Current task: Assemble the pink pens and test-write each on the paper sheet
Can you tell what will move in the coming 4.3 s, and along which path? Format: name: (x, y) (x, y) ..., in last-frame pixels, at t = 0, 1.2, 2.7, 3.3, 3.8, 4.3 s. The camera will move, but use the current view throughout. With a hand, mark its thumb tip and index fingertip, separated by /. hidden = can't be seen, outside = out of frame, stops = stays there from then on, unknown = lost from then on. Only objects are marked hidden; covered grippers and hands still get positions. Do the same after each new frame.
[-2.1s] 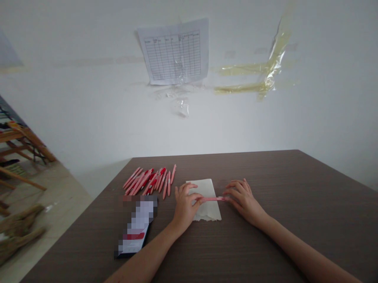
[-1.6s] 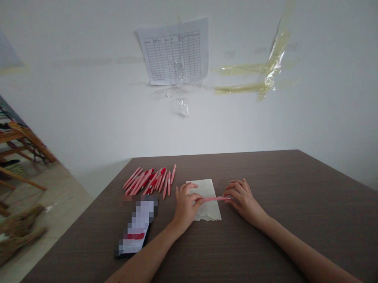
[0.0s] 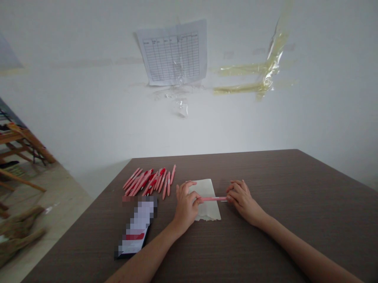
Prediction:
pink pen: (213, 199) (213, 198) (246, 192) stops
torn white paper sheet: (204, 200) (204, 200) (204, 200) (209, 201) (212, 203) (223, 209)
left hand: (199, 198)/(200, 201) (200, 198)/(201, 200) (200, 202)/(199, 196) (205, 207)/(206, 199) (200, 205)/(201, 194) (210, 215)/(212, 201)
right hand: (228, 196)/(226, 200) (226, 199)/(225, 198) (253, 176)/(254, 182) (253, 176)/(255, 182) (254, 174)/(255, 181) (255, 175)/(258, 181)

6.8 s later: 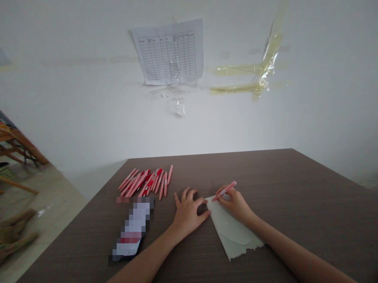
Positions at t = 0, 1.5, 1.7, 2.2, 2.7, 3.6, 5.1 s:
pink pen: (224, 191) (238, 183) (240, 183) (238, 185) (242, 187) (239, 185) (257, 181)
torn white paper sheet: (233, 225) (229, 217) (226, 214) (224, 214) stops
left hand: (209, 213)/(206, 203) (206, 211)/(203, 201) (205, 210)/(200, 200) (202, 208)/(199, 197) (200, 206)/(199, 195) stops
right hand: (218, 196)/(217, 197) (235, 180)/(230, 187) (237, 179)/(234, 185) (242, 174)/(235, 180) (256, 172)/(249, 188) (240, 176)/(237, 178) (254, 177)/(259, 177)

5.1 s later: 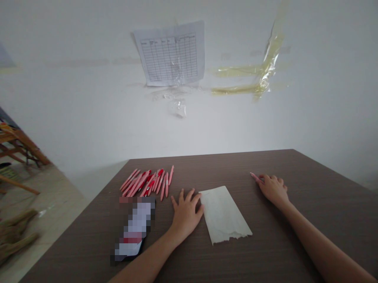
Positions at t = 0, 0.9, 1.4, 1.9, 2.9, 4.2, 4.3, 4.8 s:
torn white paper sheet: (223, 214) (217, 208) (208, 200) stops
pink pen: (171, 175) (171, 175) (171, 175) (171, 175) (170, 176) (180, 182) stops
left hand: (202, 206)/(201, 195) (204, 209)/(203, 196) (195, 201)/(197, 192) (179, 192)/(174, 185) (180, 189)/(175, 182) (179, 193)/(179, 187) (179, 192)/(178, 188) (176, 189)/(177, 189)
right hand: (256, 178)/(261, 177) (234, 193)/(229, 185) stops

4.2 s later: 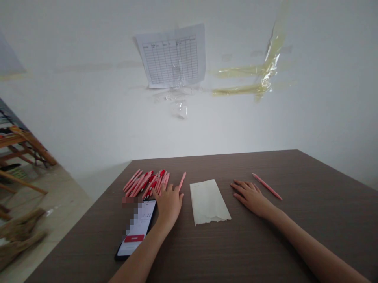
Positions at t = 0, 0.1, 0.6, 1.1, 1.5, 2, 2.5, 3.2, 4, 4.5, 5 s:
pink pen: (181, 182) (181, 182) (181, 182) (199, 188) (210, 196) (213, 198) (214, 198) (213, 198) (211, 199) (211, 197) (211, 196)
left hand: (181, 193)/(181, 188) (180, 192)/(180, 189) (177, 190)/(179, 189) (192, 193)/(193, 194) (199, 199)/(201, 200) (201, 201)/(203, 201) (201, 202)/(202, 199) (201, 200)/(202, 199) (196, 198)/(199, 201) (195, 197)/(198, 201) (197, 196)/(199, 196)
right hand: (235, 193)/(231, 185) (235, 193)/(231, 185) (235, 194)/(231, 185) (234, 193)/(230, 186) (229, 194)/(223, 187) (227, 197)/(223, 193) (228, 194)/(227, 196) (227, 196)/(227, 200) (226, 199)/(224, 202) (227, 196)/(224, 196) (224, 201)/(222, 199)

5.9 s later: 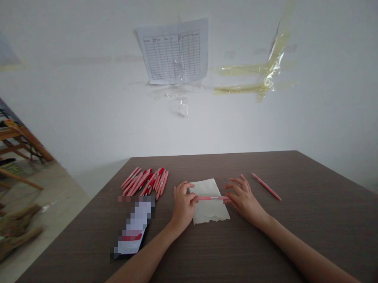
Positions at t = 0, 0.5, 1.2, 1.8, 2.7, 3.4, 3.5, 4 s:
left hand: (195, 197)/(199, 202) (197, 195)/(199, 196) (195, 199)/(198, 203) (200, 197)/(201, 198) (204, 200)/(204, 202) (207, 203)/(206, 203) (208, 204)/(205, 204) (208, 204)/(206, 212)

